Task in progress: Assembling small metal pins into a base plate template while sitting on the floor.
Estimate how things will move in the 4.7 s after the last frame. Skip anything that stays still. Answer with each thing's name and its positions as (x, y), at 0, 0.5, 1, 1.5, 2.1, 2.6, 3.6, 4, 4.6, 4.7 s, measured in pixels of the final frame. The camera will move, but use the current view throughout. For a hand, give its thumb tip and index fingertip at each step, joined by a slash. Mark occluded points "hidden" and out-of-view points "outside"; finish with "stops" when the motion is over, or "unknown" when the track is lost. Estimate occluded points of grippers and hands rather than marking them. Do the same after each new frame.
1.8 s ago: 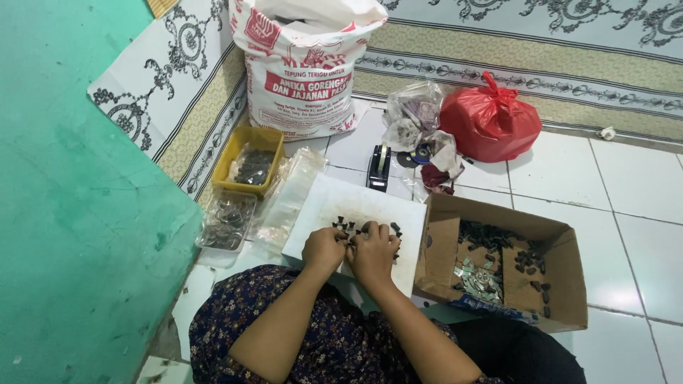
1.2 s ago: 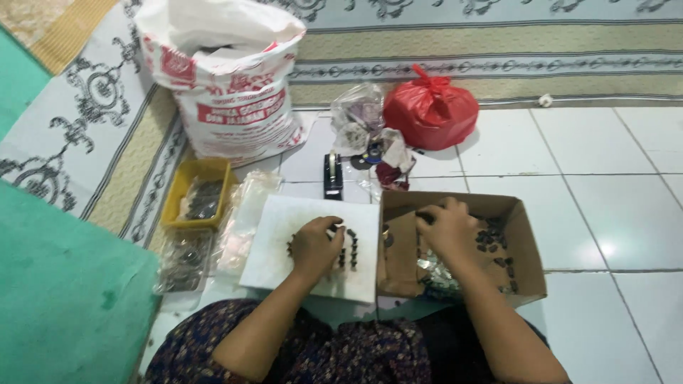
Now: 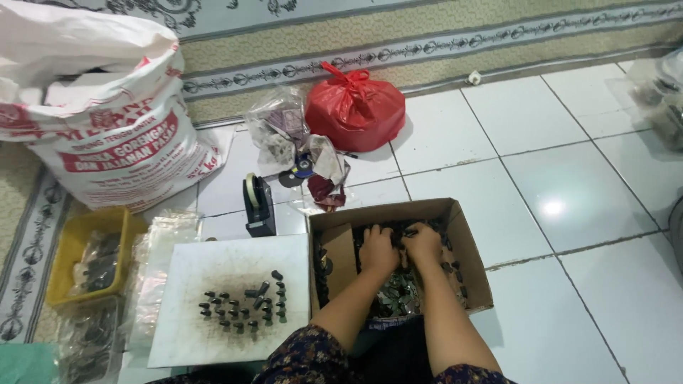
small black plastic cap: hidden (357, 272) (355, 301) (329, 320) (299, 332) (314, 339) (200, 316) (214, 306) hidden hidden
small black plastic cap: (407, 235) (366, 262) (362, 289) (352, 275) (298, 333) (319, 338) (215, 317) (214, 318) hidden hidden
left hand: (394, 249)/(389, 235) (368, 271)/(364, 268) (365, 304)/(364, 296) (328, 333)/(333, 311) (299, 336)/(300, 323) (313, 343)/(314, 330) (196, 320)/(194, 308) (213, 310)/(212, 302) (189, 319)/(187, 309) (193, 309)/(192, 296)
right hand: (404, 238)/(410, 231) (362, 262)/(365, 259) (362, 293)/(360, 293) (354, 283)/(353, 272) (298, 333)/(298, 328) (320, 339)/(318, 334) (218, 320)/(222, 311) (221, 317)/(222, 318) (239, 315)/(241, 309) (264, 300)/(263, 292)

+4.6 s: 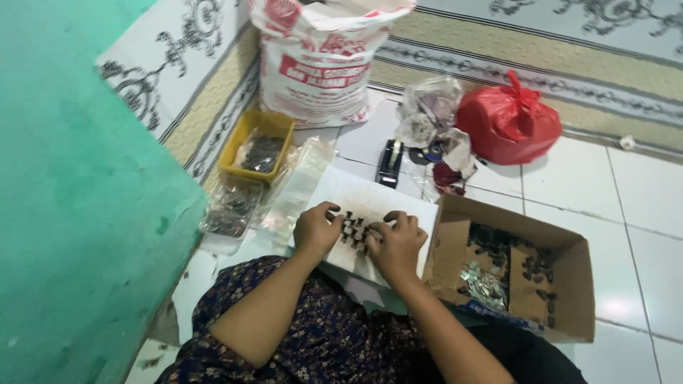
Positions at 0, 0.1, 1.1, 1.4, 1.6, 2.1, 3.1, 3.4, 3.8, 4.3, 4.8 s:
small black plastic cap: hidden hidden hidden (515, 260) (508, 258) (492, 249) (471, 238) (476, 257) (472, 259) (474, 254) (474, 253)
small black plastic cap: hidden hidden (520, 268) (519, 264) (522, 260) (512, 246) (472, 251) (472, 259) stops
left hand: (342, 220)/(338, 213) (352, 214)/(350, 204) (512, 268)/(512, 266) (512, 262)/(514, 257) (505, 259)/(507, 255) (491, 252)/(494, 251) (464, 237)/(470, 236) (477, 260)/(481, 253) (470, 253)/(473, 255) (466, 251)/(475, 249) (467, 253)/(476, 247)
right hand: (372, 237)/(375, 233) (399, 235)/(400, 229) (527, 272)/(527, 274) (529, 271)/(527, 274) (527, 266)/(526, 268) (509, 252)/(512, 249) (477, 248)/(473, 247) (471, 252)/(465, 255) (469, 257)/(464, 258) (467, 255)/(461, 254) (470, 250)/(467, 254)

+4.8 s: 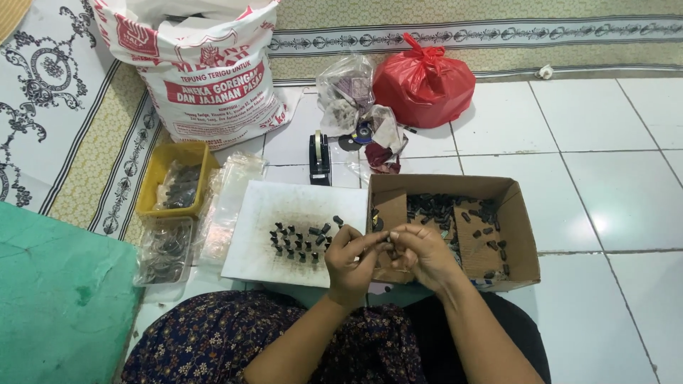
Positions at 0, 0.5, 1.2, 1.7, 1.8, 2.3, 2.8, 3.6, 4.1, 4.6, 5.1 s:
small black plastic cap: (385, 238) (400, 233) (418, 272) (414, 274) (413, 273) hidden hidden hidden (358, 259) (336, 271) (334, 270)
small black plastic cap: (391, 241) (454, 206) hidden hidden hidden hidden hidden hidden hidden hidden hidden
small black plastic cap: hidden hidden hidden hidden hidden hidden hidden hidden (414, 228) (346, 266) (343, 268)
left hand: (381, 239)/(384, 232) (401, 238)/(397, 232) (415, 280)/(424, 270) (410, 284)/(411, 272) (409, 286)/(407, 271) (416, 295)/(404, 293) (411, 293)/(398, 295) (390, 255)/(397, 244) (363, 265)/(357, 262) (341, 271)/(322, 242) (335, 272)/(322, 242)
right hand: (389, 234)/(387, 239) (456, 214)/(460, 206) (461, 242)/(460, 244) (424, 279)/(431, 269) (429, 271)/(435, 263) (411, 272)/(415, 261) (413, 257)/(416, 255) (428, 259)/(432, 258) (413, 231)/(412, 225) (347, 263)/(348, 258) (344, 265)/(345, 261)

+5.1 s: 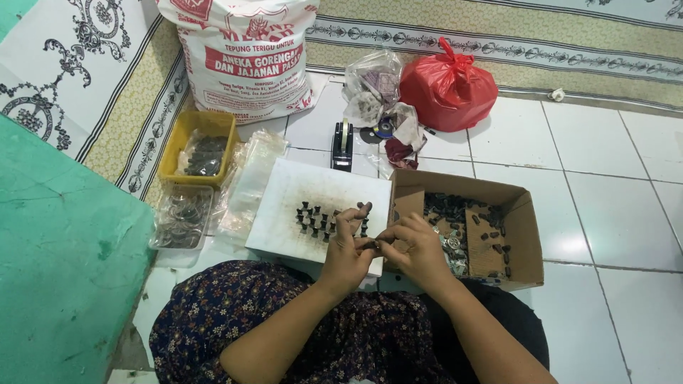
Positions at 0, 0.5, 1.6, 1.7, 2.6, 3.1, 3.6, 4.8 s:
small black plastic cap: (375, 244) (373, 245) (355, 224) (343, 212) (291, 217) (297, 227) hidden hidden
small black plastic cap: (379, 244) (378, 243) (361, 223) (350, 211) (299, 218) hidden hidden hidden
left hand: (370, 247)/(363, 217) (374, 252)/(367, 219) (359, 231)/(355, 221) (344, 219)/(341, 208) (292, 217)/(288, 211) (286, 209)/(281, 201) (369, 187)/(374, 174) (440, 228)/(441, 224)
right hand: (380, 241)/(381, 239) (383, 246)/(380, 239) (359, 229)/(361, 222) (348, 216)/(350, 209) (303, 227)/(302, 227) (312, 224)/(310, 219) (490, 199)/(492, 196) (436, 222)/(437, 222)

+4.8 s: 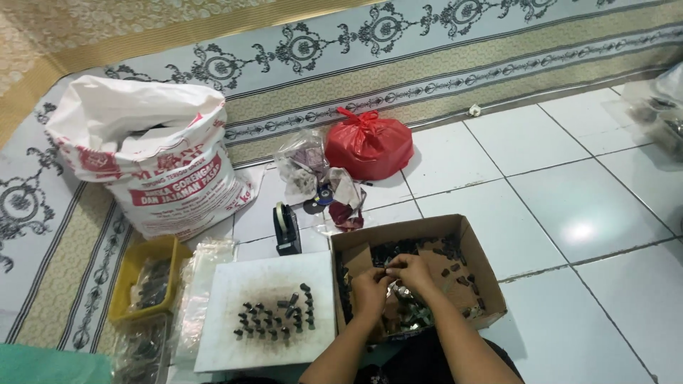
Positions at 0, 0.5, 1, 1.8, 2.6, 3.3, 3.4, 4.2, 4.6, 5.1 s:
small black plastic cap: (382, 275) (354, 282) (301, 313) (305, 320) (243, 293) (244, 291) (243, 290) hidden hidden hidden
small black plastic cap: (388, 268) (376, 261) (315, 300) (308, 319) (250, 290) (257, 293) (258, 294) hidden hidden hidden
left hand: (390, 276)/(391, 272) (360, 290)/(354, 274) (304, 321)/(303, 308) (307, 326)/(305, 317) (249, 299)/(246, 291) (243, 289)/(240, 281) (243, 290)/(240, 281) (272, 268)/(273, 257) (398, 270)/(400, 261) (406, 281)/(402, 272)
right hand: (387, 270)/(388, 271) (380, 264)/(381, 257) (322, 304)/(317, 297) (313, 322)/(309, 321) (249, 302)/(249, 291) (260, 290)/(258, 287) (262, 292)/(261, 289) (370, 250)/(371, 242) (457, 257)/(460, 254) (436, 267)/(439, 267)

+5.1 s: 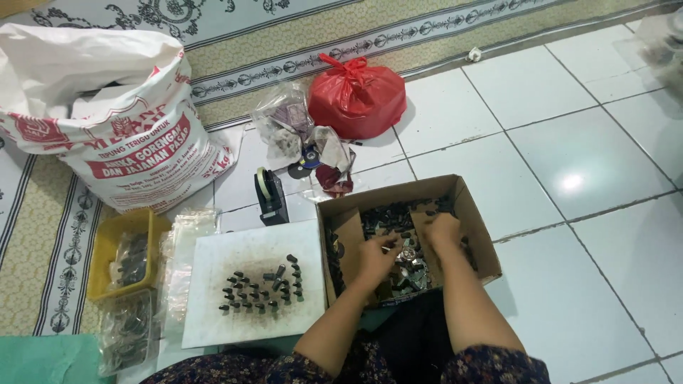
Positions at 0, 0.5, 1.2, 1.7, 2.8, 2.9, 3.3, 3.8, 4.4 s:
small black plastic cap: hidden (362, 251) (341, 275) (339, 271) (348, 282) (349, 284) (346, 285) (253, 259) (226, 255)
small black plastic cap: hidden (369, 242) (354, 252) (344, 265) (347, 282) (348, 284) (349, 283) (266, 260) (260, 268)
left hand: (398, 247)/(394, 238) (366, 255)/(364, 248) (341, 281)/(341, 271) (334, 272)/(339, 269) (345, 279)/(348, 278) (345, 280)/(348, 278) (345, 280)/(347, 279) (255, 264)/(255, 257) (227, 254)/(228, 248)
right hand: (429, 230)/(432, 229) (366, 249)/(367, 244) (355, 253)/(357, 246) (342, 270)/(346, 249) (349, 287)/(346, 276) (350, 290)/(348, 278) (347, 285)/(346, 273) (269, 263)/(273, 250) (266, 267)/(264, 264)

